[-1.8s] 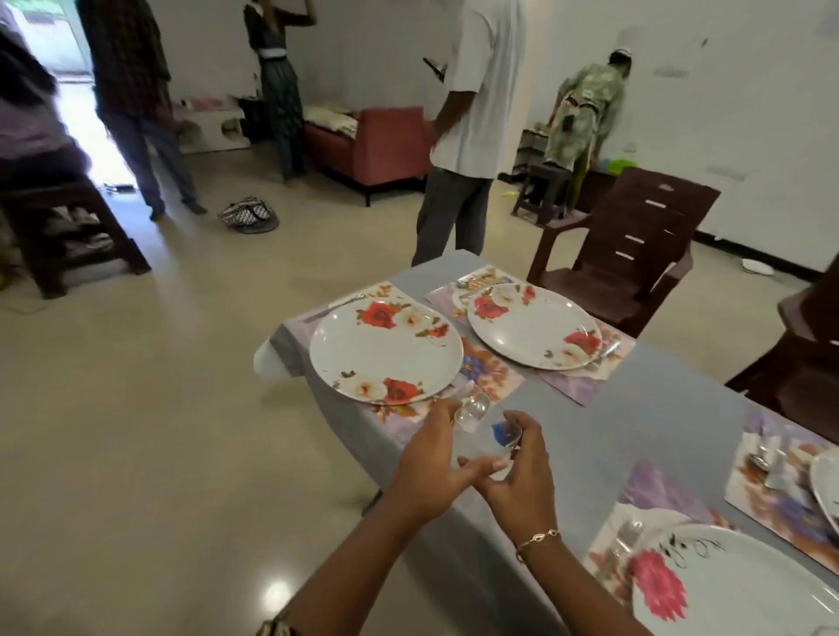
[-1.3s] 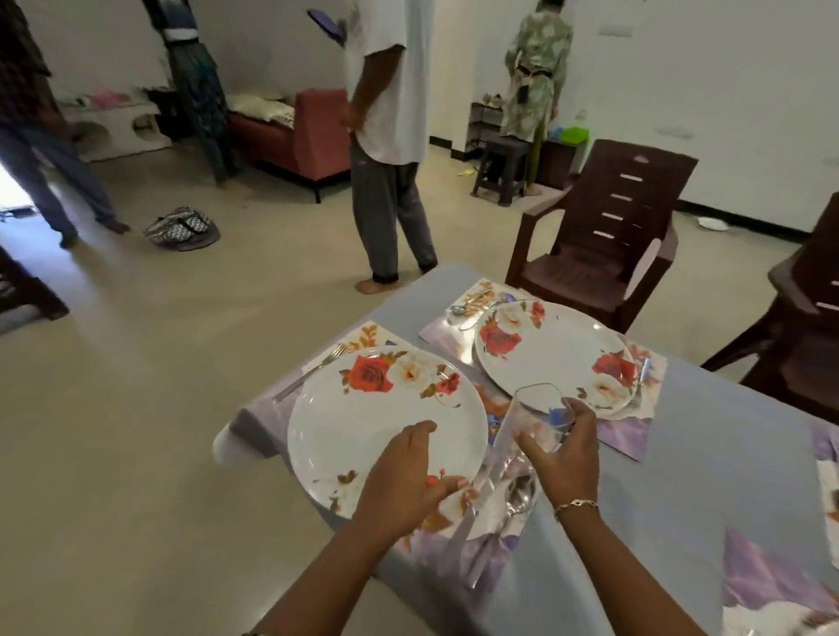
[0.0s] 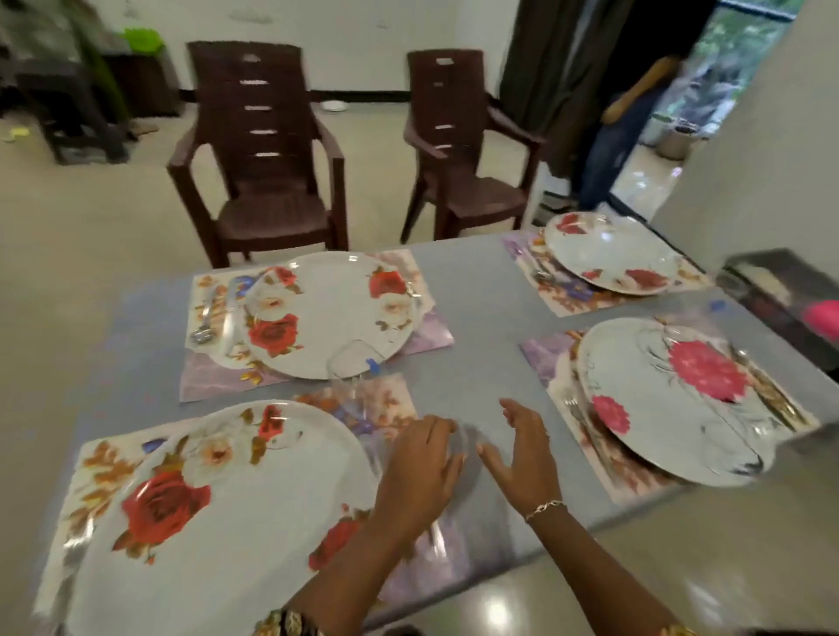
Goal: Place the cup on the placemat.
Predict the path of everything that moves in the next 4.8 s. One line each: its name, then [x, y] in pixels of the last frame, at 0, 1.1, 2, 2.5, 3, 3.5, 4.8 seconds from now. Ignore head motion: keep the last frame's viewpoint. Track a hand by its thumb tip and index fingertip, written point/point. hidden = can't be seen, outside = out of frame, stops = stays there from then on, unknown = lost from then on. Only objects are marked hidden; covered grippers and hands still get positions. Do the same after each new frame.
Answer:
clear glass cup: hidden hidden [838, 305] [838, 305] [838, 305] outside [820, 209]
clear glass cup: hidden [837, 295] [837, 295] [837, 295] [838, 296] [829, 291] [833, 255]
left hand: [467, 446]/[462, 430] outside outside outside outside outside/[836, 279] [830, 231]/outside
right hand: [474, 443]/[495, 402] outside outside outside outside outside [828, 195]/[827, 211]

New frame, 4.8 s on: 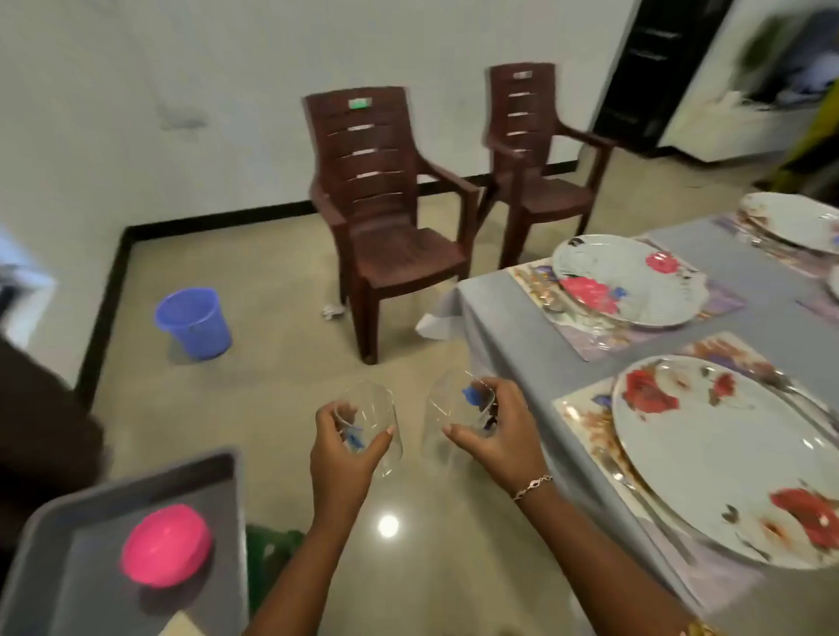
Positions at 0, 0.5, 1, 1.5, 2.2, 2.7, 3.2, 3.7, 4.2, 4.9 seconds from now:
clear glass cup: [460, 412] [835, 500] outside [811, 331] [767, 324] hidden hidden hidden hidden hidden
clear glass cup: [368, 426] [658, 434] [817, 426] [750, 350] [818, 352] outside outside outside outside outside
left hand: [390, 432]/[357, 408] [699, 471]/[660, 422] outside/[816, 393] [783, 364]/[752, 337] outside/[801, 333] outside outside outside outside outside
right hand: [444, 430]/[466, 390] [821, 519]/outside outside [801, 328]/[817, 308] [790, 339]/[785, 308] outside outside outside outside outside

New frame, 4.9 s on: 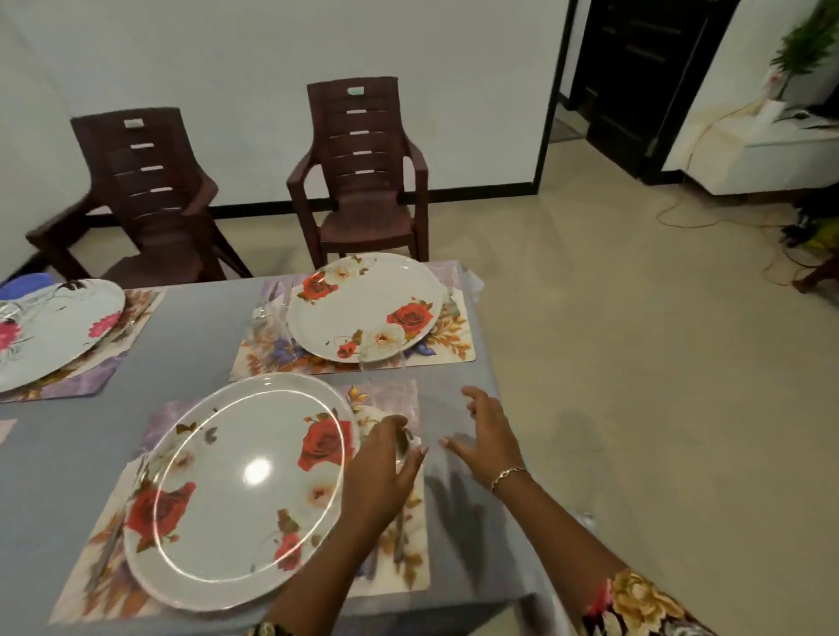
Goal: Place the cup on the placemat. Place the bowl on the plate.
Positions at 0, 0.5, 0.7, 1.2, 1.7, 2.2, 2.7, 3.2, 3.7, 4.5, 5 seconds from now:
left hand: [425, 440]/[409, 419] [580, 406]/[556, 386] [580, 369]/[557, 355] [533, 369]/[504, 364] outside outside outside outside outside outside outside
right hand: [438, 437]/[460, 387] [619, 434]/[626, 391] [618, 394]/[619, 356] [569, 391]/[548, 359] [502, 605]/[466, 559] outside outside outside outside outside outside

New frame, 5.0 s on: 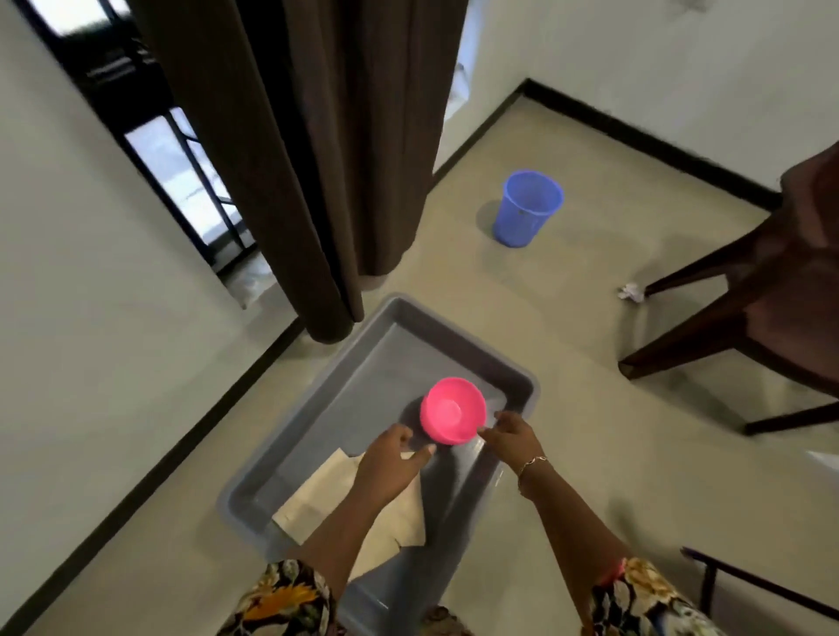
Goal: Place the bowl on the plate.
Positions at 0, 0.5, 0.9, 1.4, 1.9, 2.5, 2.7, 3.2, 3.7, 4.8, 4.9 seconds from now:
pink plastic bowl: [454, 410] [454, 411] [476, 432] outside hidden outside outside outside outside stops
left hand: [430, 445]/[410, 436] [438, 400]/[417, 390] [445, 396]/[443, 406] outside outside outside outside unknown
right hand: [475, 435]/[491, 419] [457, 429]/[475, 410] [494, 458]/[497, 424] outside unknown

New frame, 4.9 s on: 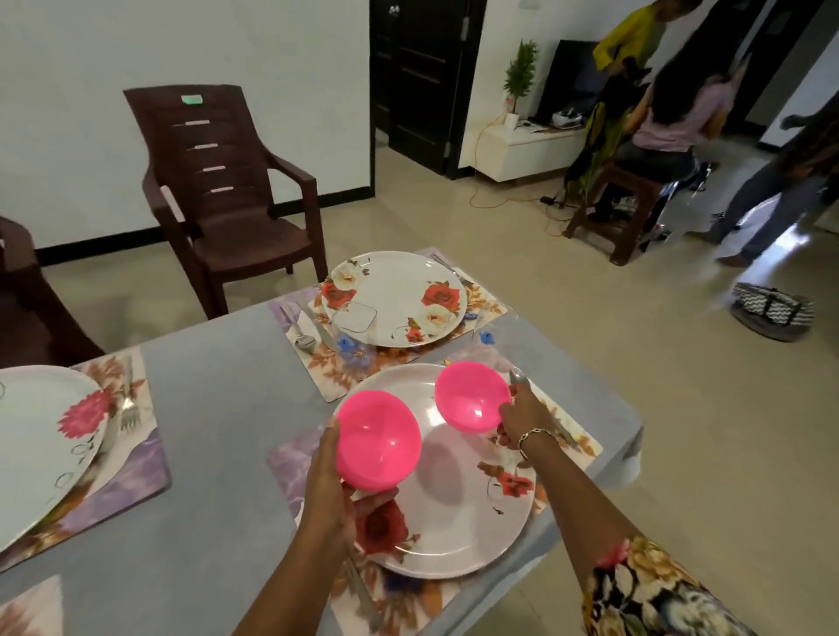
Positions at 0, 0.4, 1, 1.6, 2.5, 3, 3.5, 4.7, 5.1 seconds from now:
pink plastic bowl: [472, 396] [457, 387] stops
pink plastic bowl: [375, 439] [394, 408] [627, 363] [715, 303] [574, 173] [493, 156] [394, 165] [387, 274] [370, 265]
pink plastic bowl: hidden hidden hidden hidden [570, 185] [497, 172] [412, 170] [446, 236] [387, 219]
left hand: [340, 419]/[334, 436] [362, 390]/[361, 405] [613, 339]/[609, 361] [692, 294]/[695, 305] [547, 194]/[542, 204] [479, 195]/[470, 206] [401, 210]/[390, 222] [471, 272]/[460, 296] [413, 265]/[402, 281]
right hand: [511, 410]/[506, 382] [486, 396]/[486, 386] [648, 367]/[640, 355] [750, 300]/[731, 290] [582, 174]/[576, 170] [487, 159]/[482, 158] [376, 181]/[369, 181] [360, 310]/[357, 324] [328, 313]/[326, 311]

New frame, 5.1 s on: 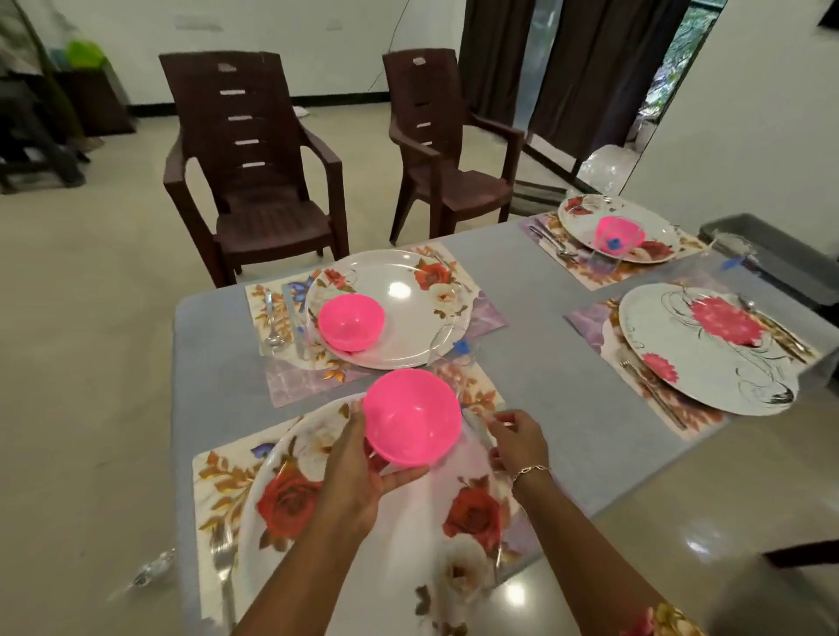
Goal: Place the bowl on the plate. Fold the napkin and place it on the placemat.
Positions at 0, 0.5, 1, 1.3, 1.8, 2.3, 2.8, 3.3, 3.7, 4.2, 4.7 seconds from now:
pink plastic bowl: [434, 430] [475, 426] hidden hidden hidden hidden hidden hidden hidden hidden hidden
pink plastic bowl: [410, 416] [752, 403] [798, 323] [762, 290] [750, 277] [800, 271] hidden hidden hidden hidden hidden
left hand: [367, 402]/[386, 405] [646, 383]/[641, 392] [691, 312]/[703, 326] [675, 281]/[689, 290] [692, 275]/[698, 281] [825, 254]/[838, 254] outside [832, 196]/[834, 200] [803, 196]/[803, 202] [742, 222]/[740, 222] [715, 244]/[708, 247]
right hand: [486, 416]/[489, 422] [717, 394]/[709, 387] [782, 351]/[773, 335] [753, 319]/[742, 302] [728, 292]/[723, 301] outside outside outside [834, 222]/outside [787, 237]/[787, 234] [757, 254]/[756, 258]

